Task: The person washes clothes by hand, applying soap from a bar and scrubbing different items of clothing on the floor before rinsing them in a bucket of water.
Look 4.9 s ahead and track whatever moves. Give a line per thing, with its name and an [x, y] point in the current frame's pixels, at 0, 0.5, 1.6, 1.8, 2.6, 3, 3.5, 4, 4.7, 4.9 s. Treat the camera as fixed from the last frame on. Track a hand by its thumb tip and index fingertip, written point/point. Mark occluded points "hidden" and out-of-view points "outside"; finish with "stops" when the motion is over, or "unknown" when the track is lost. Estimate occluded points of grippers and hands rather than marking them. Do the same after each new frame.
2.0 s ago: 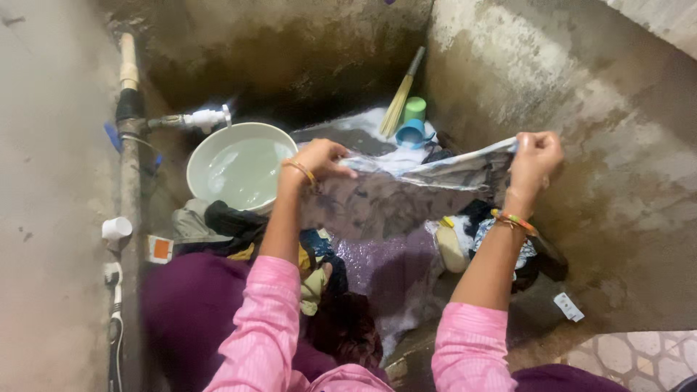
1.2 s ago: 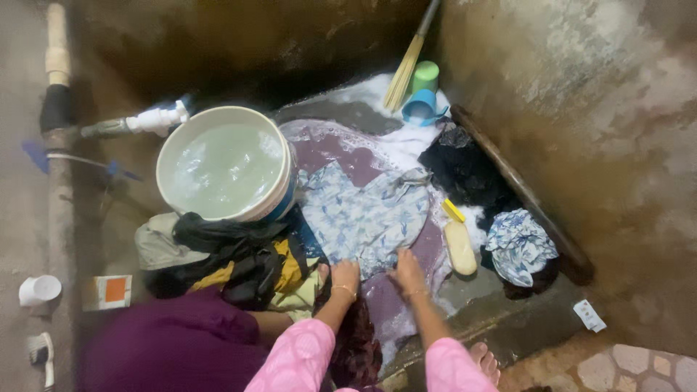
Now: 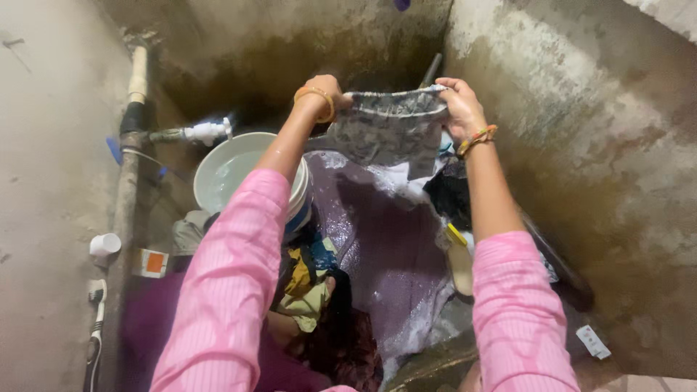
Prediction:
blue and white patterned shorts: [390, 131] [387, 172] [382, 204] [382, 204] [382, 204] [379, 205] [382, 217] [386, 214] [382, 221] [386, 217]
yellow soap bar: [456, 234] [456, 234] [448, 230] [435, 212] [392, 221] [393, 231] [415, 199] [369, 228] [423, 202] [373, 257]
left hand: [347, 99]/[334, 99] [340, 103]/[345, 103] [248, 189]/[249, 177] [289, 155]/[306, 168] [346, 167]/[354, 179] [384, 267]/[387, 256] [392, 289]/[402, 269] [393, 292]/[403, 273] stops
right hand: [439, 97]/[437, 83] [446, 121]/[442, 109] [449, 234]/[452, 230] [435, 214]/[441, 210] [388, 226]/[387, 218] [396, 231]/[397, 225] [408, 204]/[413, 200] [365, 229]/[365, 226] [402, 217]/[405, 210] [386, 238]/[383, 229]

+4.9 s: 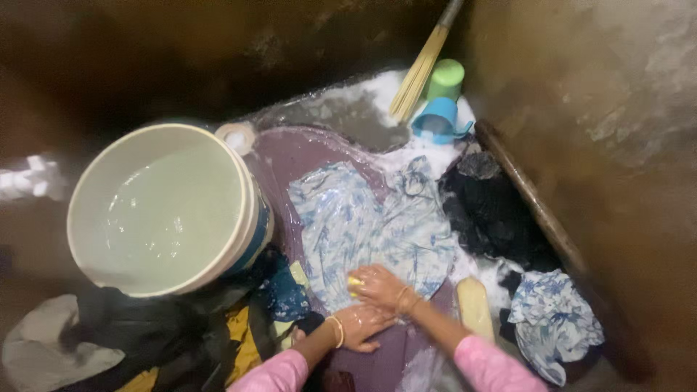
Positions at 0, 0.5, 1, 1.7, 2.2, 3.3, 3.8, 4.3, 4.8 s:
blue and white patterned shorts: [372, 237] [373, 219] [373, 278] [380, 276] [382, 263] [375, 319] [374, 311] [381, 208] [383, 242]
yellow soap bar: [356, 284] [421, 208] [378, 253] [348, 223] [365, 280] [518, 208] stops
beige oval scrub brush: [475, 310] [475, 310] [475, 310] [475, 310] [475, 310] [475, 310] [475, 310] [475, 310] [407, 272]
left hand: [374, 346]/[395, 318] [415, 268]/[407, 255] [391, 346]/[382, 333] [394, 349]/[386, 335] [392, 348]/[383, 332] [369, 276]/[366, 275] [375, 299]/[365, 281] [380, 258]/[377, 231] [397, 332]/[385, 311]
right hand: [373, 253]/[369, 241] [414, 216]/[416, 204] [370, 258]/[381, 237] [342, 228]/[345, 223] [362, 292]/[359, 287] [381, 293]/[389, 281] [371, 301]/[377, 284] [424, 264]/[450, 243] [392, 281]/[382, 251]

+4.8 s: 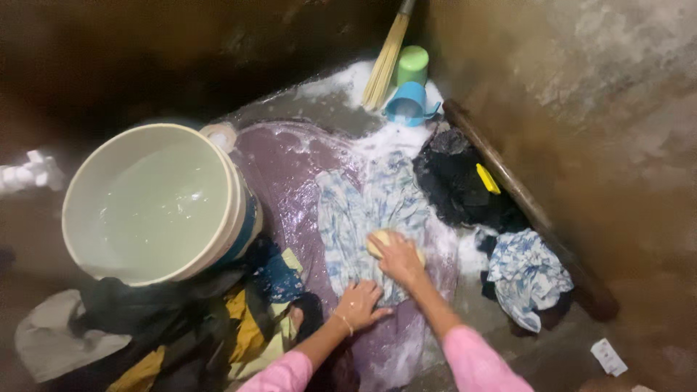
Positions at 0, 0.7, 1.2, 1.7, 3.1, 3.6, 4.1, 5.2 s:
blue and white patterned shorts: [370, 223] [377, 249] [387, 246] [385, 248] [383, 257] [379, 259] [376, 226] [385, 274]
beige oval scrub brush: [394, 247] [387, 279] [403, 311] [380, 308] [399, 260] [410, 235] [415, 208] [367, 218]
left hand: [391, 307]/[378, 289] [400, 362]/[409, 325] [341, 232]/[331, 212] [335, 250]/[333, 215] [330, 248]/[333, 224] [332, 240]/[330, 212] [398, 271]/[400, 253] [408, 368]/[410, 335]
right hand: [382, 260]/[370, 233] [373, 256]/[367, 240] [379, 312]/[370, 282] [357, 298]/[357, 272] [373, 272]/[379, 254] [387, 236]/[396, 219] [385, 207]/[397, 188] [344, 217]/[344, 202]

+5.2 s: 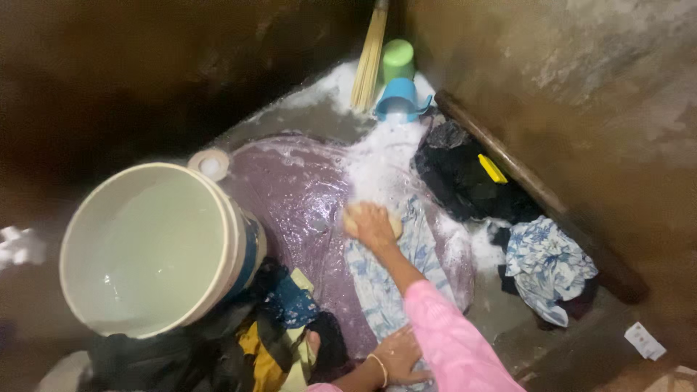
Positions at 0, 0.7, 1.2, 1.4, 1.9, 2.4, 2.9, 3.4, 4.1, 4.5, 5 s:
blue and white patterned shorts: [397, 278] [407, 278] [401, 286] [407, 275] [398, 265] [395, 304] [395, 288] [381, 282] [390, 280] [377, 292] [371, 289]
beige oval scrub brush: [372, 223] [416, 301] [419, 211] [499, 296] [523, 353] stops
left hand: [432, 373]/[431, 338] [435, 374]/[440, 329] [425, 362]/[439, 330] [431, 358]/[435, 326] [395, 276]/[404, 280] [410, 289]/[408, 270] [371, 268]/[372, 257] [355, 256]/[351, 255] [372, 273]/[364, 257] [347, 271]/[340, 251] [338, 277]/[337, 264]
right hand: [349, 224]/[348, 209] [399, 304]/[382, 281] [392, 209]/[393, 186] [467, 277]/[489, 255] [415, 289]/[416, 275] [408, 270]/[402, 261] [423, 277]/[430, 269] [412, 293]/[419, 272] [419, 275]/[416, 258] [382, 301]/[392, 279] [381, 293]/[386, 278]

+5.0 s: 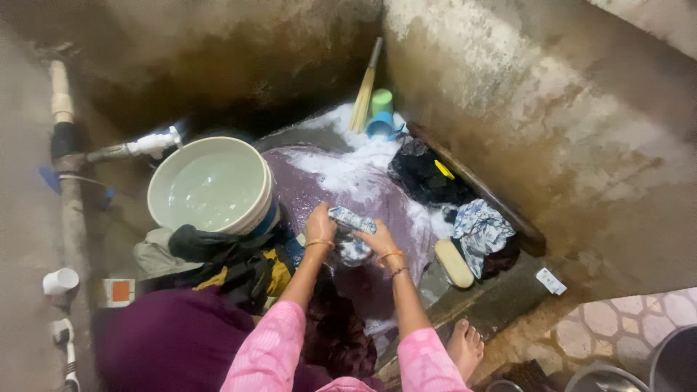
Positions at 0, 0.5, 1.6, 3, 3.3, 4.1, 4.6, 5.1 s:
blue and white patterned shorts: [352, 232] [367, 237] [371, 212] [364, 224] [373, 234] [375, 232] [371, 231] [363, 227]
left hand: [329, 219]/[329, 211] [346, 228]/[350, 216] [339, 238]/[338, 219] [348, 208]/[348, 200] [362, 223]/[351, 209] [363, 222]/[361, 212] [358, 220]/[357, 206] [349, 207]/[348, 193]
right hand: [359, 235]/[364, 227] [378, 229]/[372, 226] [434, 194]/[426, 198] [373, 224]/[376, 208] [392, 218]/[385, 207] [396, 216]/[393, 205] [389, 217]/[391, 208] [383, 219]/[384, 209]

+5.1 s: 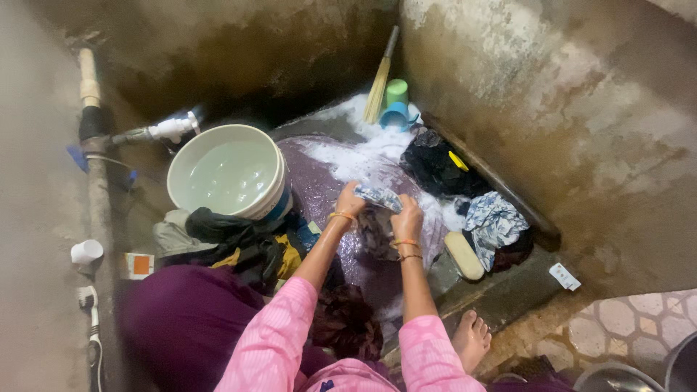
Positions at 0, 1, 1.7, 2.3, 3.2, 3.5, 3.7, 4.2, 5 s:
blue and white patterned shorts: [377, 216] [363, 221] [378, 234] [385, 218] [359, 211] [361, 202] [379, 205] [398, 208] [372, 192]
left hand: [363, 195]/[363, 181] [337, 191]/[337, 186] [369, 228]/[366, 223] [363, 186]/[368, 194] [393, 164]/[369, 161] [351, 145]/[317, 140] [342, 168]/[328, 159] [341, 144]/[326, 129] [291, 137]/[280, 140]
right hand: [397, 209]/[399, 199] [367, 214]/[371, 212] [389, 212]/[381, 208] [425, 189]/[423, 193] [392, 168]/[383, 175] [399, 208]/[419, 199] [419, 213]/[434, 198] [425, 167]/[436, 160] [435, 268]/[439, 264]

